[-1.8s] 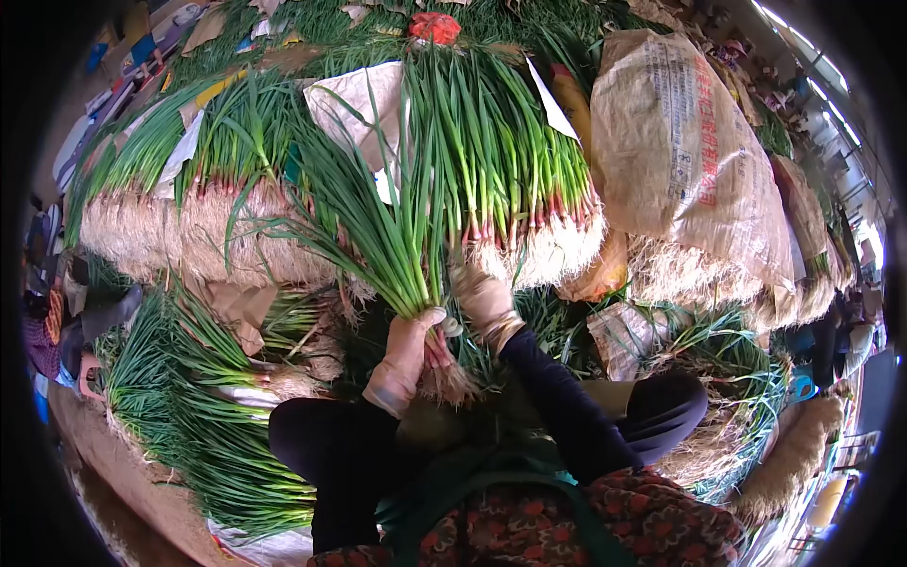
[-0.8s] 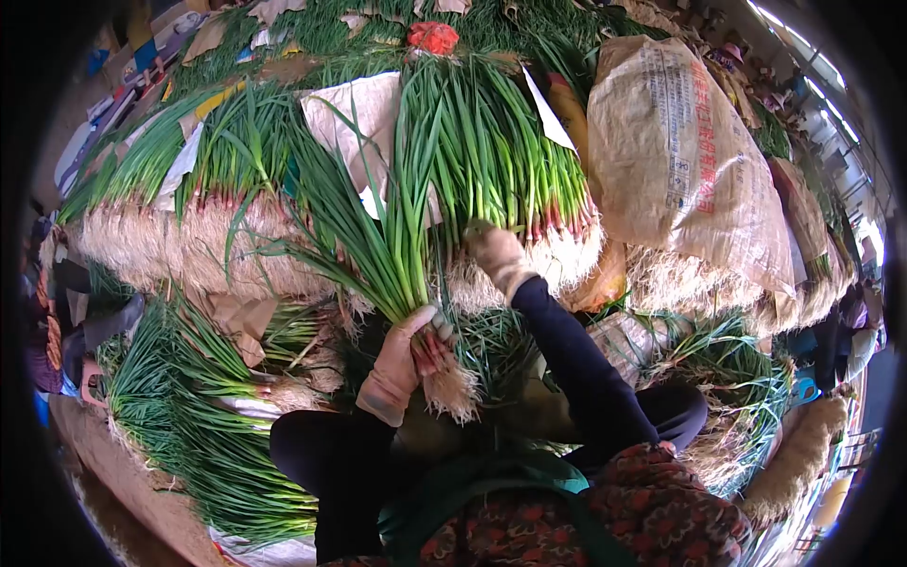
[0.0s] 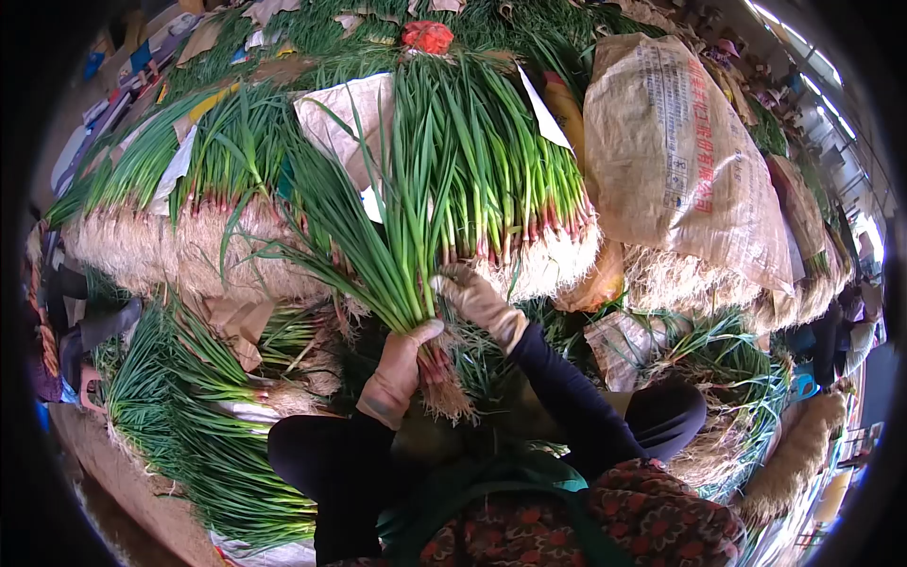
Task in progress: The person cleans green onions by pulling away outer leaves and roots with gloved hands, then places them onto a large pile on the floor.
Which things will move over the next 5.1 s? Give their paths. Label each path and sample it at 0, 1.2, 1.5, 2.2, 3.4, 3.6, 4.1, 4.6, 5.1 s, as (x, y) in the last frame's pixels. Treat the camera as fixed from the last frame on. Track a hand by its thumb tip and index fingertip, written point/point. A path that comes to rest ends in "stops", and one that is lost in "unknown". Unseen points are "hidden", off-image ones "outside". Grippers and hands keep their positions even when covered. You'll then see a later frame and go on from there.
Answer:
bunch of green onions: (393, 276) (395, 272) (397, 274) (393, 276) (370, 270) (366, 269) (385, 277) (380, 270) (382, 277)
left hand: (436, 323)/(444, 327) (414, 313)/(431, 321) (416, 314)/(432, 321) (414, 317)/(434, 304) (391, 310)/(409, 296) (395, 306)/(413, 289) (422, 313)/(442, 316) (401, 314)/(421, 303) (394, 321)/(417, 306)
right hand: (433, 282)/(434, 273) (458, 323)/(455, 325) (474, 289)/(466, 293) (459, 244)/(472, 239) (434, 311)/(429, 302) (446, 243)/(449, 243) (438, 278)/(433, 270) (424, 287)/(425, 303) (425, 297)/(415, 307)

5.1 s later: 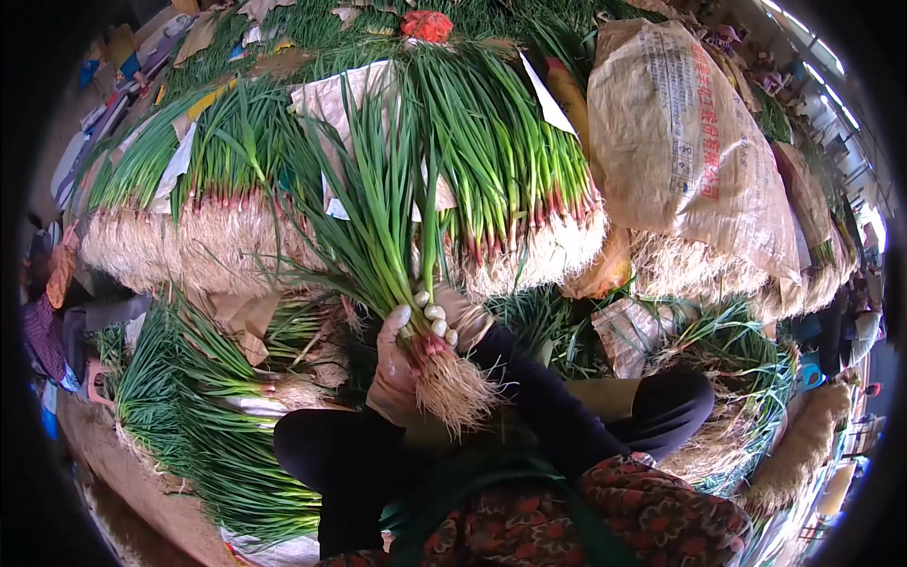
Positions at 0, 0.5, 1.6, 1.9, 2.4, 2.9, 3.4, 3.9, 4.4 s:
left hand: (399, 311)/(423, 295) (415, 297)/(445, 284) (422, 311)/(454, 295) (412, 308)/(443, 287) (394, 302)/(420, 287) (410, 305)/(433, 294) (409, 303)/(435, 283) (423, 303)/(449, 296) (421, 306)/(445, 296)
right hand: (431, 285)/(421, 297) (481, 272)/(492, 272) (450, 276)/(442, 268) (472, 346)/(463, 337) (462, 293)/(464, 287) (435, 280)/(441, 271) (474, 227)/(487, 226) (471, 316)/(456, 306) (442, 263)/(455, 250)

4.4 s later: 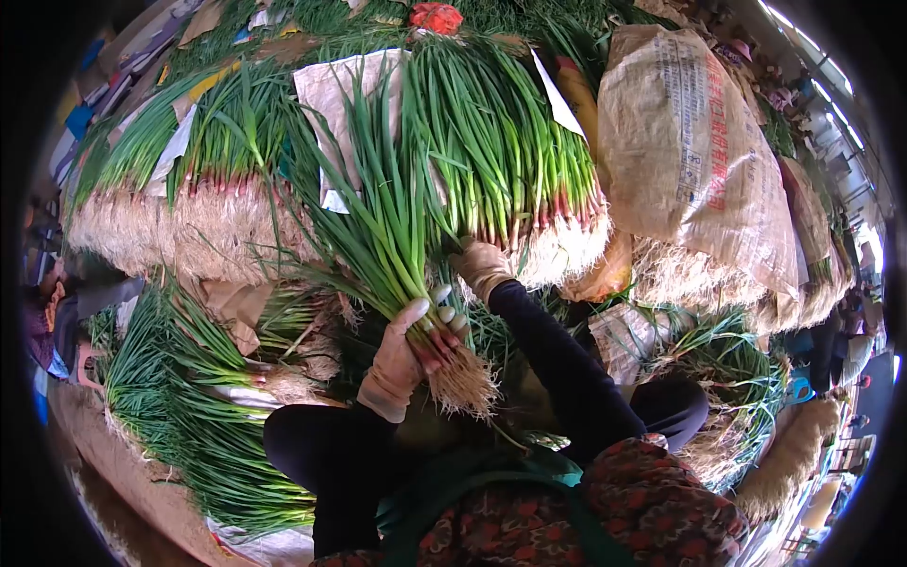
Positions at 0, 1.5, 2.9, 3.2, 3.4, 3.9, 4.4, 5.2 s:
bunch of green onions: (391, 262) (399, 277) (384, 273) (377, 258) (372, 254) (396, 261) (379, 256) (377, 256)
left hand: (420, 304)/(445, 295) (426, 324)/(449, 327) (381, 324)/(448, 313) (416, 304)/(442, 294) (415, 302)/(439, 294) (433, 306)/(455, 309) (390, 314)/(414, 315) (372, 321)/(397, 323)
right hand: (442, 259)/(457, 247) (439, 286)/(430, 293) (488, 295)/(499, 301) (480, 263)/(475, 252) (455, 216)/(469, 212) (453, 268)/(445, 277) (470, 382)/(476, 378) (468, 387)/(471, 380)

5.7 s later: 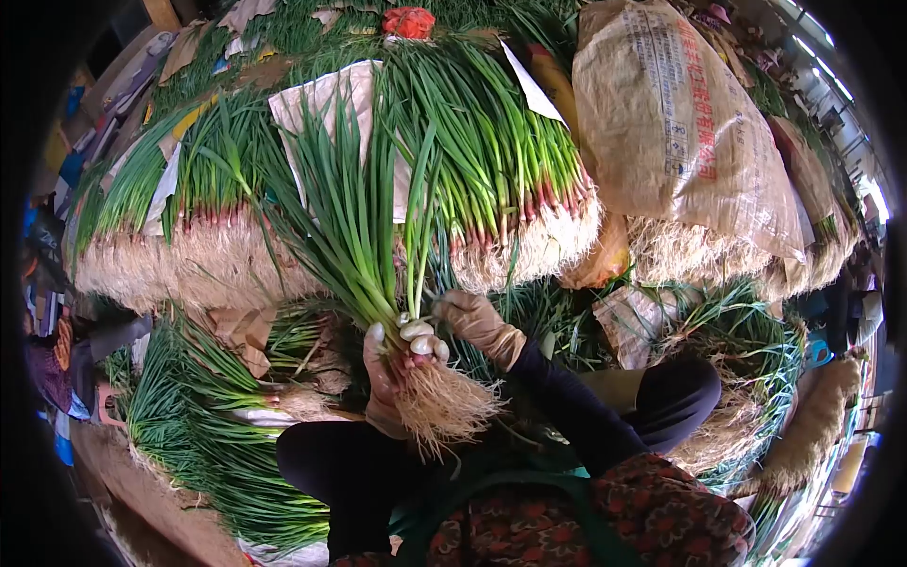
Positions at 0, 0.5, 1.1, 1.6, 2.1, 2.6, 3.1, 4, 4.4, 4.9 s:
bunch of green onions: (363, 272) (371, 271) (386, 277) (392, 279) (380, 281) (382, 274) (380, 264) (389, 299) (378, 302) (391, 286)
single green onion: hidden hidden hidden (481, 212) (468, 250) hidden hidden hidden hidden hidden
left hand: (374, 326)/(400, 323) (400, 315)/(432, 298) (419, 316)/(445, 318) (421, 319)/(445, 320) (395, 327)/(422, 314) (415, 327)/(440, 336) (416, 330)/(443, 330) (434, 346)/(467, 361) (405, 362)/(436, 326) (415, 337)/(447, 319)
right hand: (437, 307)/(434, 311) (446, 232)/(450, 218) (485, 305)/(481, 300) (494, 239)/(489, 236) (484, 284)/(486, 274) (440, 276)/(449, 247) (465, 286)/(461, 287) (532, 280)/(550, 292) (828, 360)/(834, 348) (559, 214)/(561, 202)

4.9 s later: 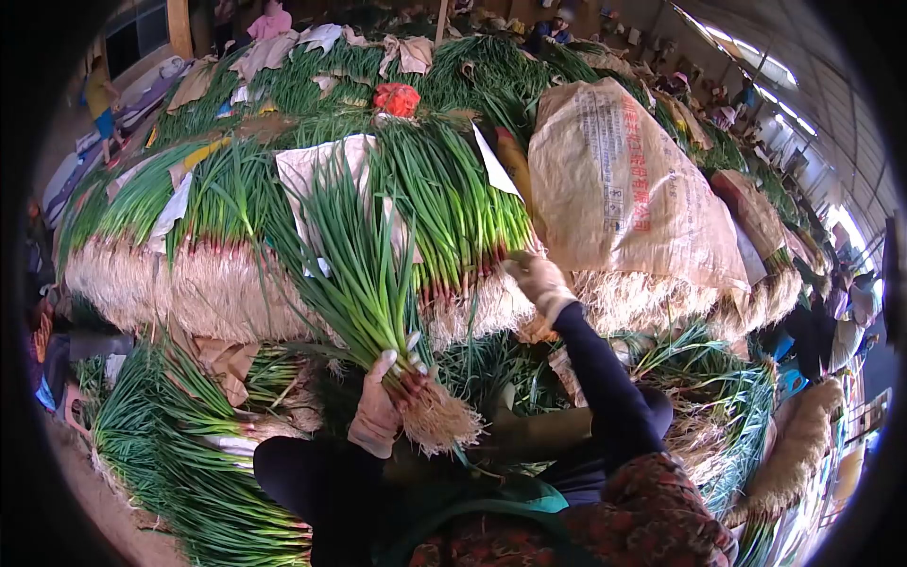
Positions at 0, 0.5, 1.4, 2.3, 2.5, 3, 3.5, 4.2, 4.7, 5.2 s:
bunch of green onions: (371, 312) (392, 321) (394, 322) (391, 319) (394, 323) (387, 316) (405, 317) (402, 334) (398, 338) (365, 349)
loose green onion leaf: hidden hidden hidden hidden hidden hidden hidden hidden (451, 311) (569, 270)
left hand: (388, 353)/(415, 344) (422, 364)/(444, 359) (420, 368)/(444, 372) (422, 360)/(448, 367) (424, 363)/(449, 372) (409, 359)/(440, 354) (423, 361)/(448, 368) (407, 380)/(439, 375) (396, 383)/(431, 376) (365, 383)/(401, 365)
right hand: (508, 265)/(511, 257) (458, 394)/(452, 389) (435, 341)/(432, 347) (461, 282)/(457, 285) (433, 349)/(430, 345) (477, 249)/(494, 235) (457, 338)/(456, 335) (455, 347)/(446, 345) (462, 329)/(453, 334) (540, 299)/(533, 308)

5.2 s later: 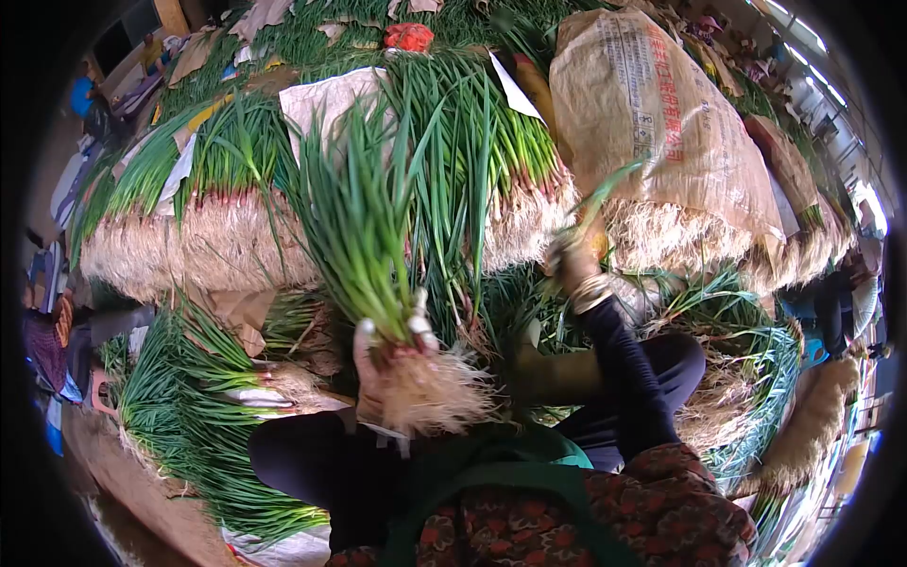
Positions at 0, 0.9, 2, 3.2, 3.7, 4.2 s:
bunch of green onions: (371, 281) (388, 272) (401, 283) (413, 274) (390, 273) (396, 276)
left hand: (372, 318)/(412, 296) (435, 327)/(463, 351) (388, 328)/(434, 311) (422, 317)/(453, 309) (422, 324)/(454, 343) (424, 336)/(465, 352)
right hand: (566, 227)/(560, 236) (464, 282)/(453, 280) (531, 224)/(523, 230) (467, 288)/(470, 287) (461, 283)/(453, 293) (464, 309)/(475, 313)

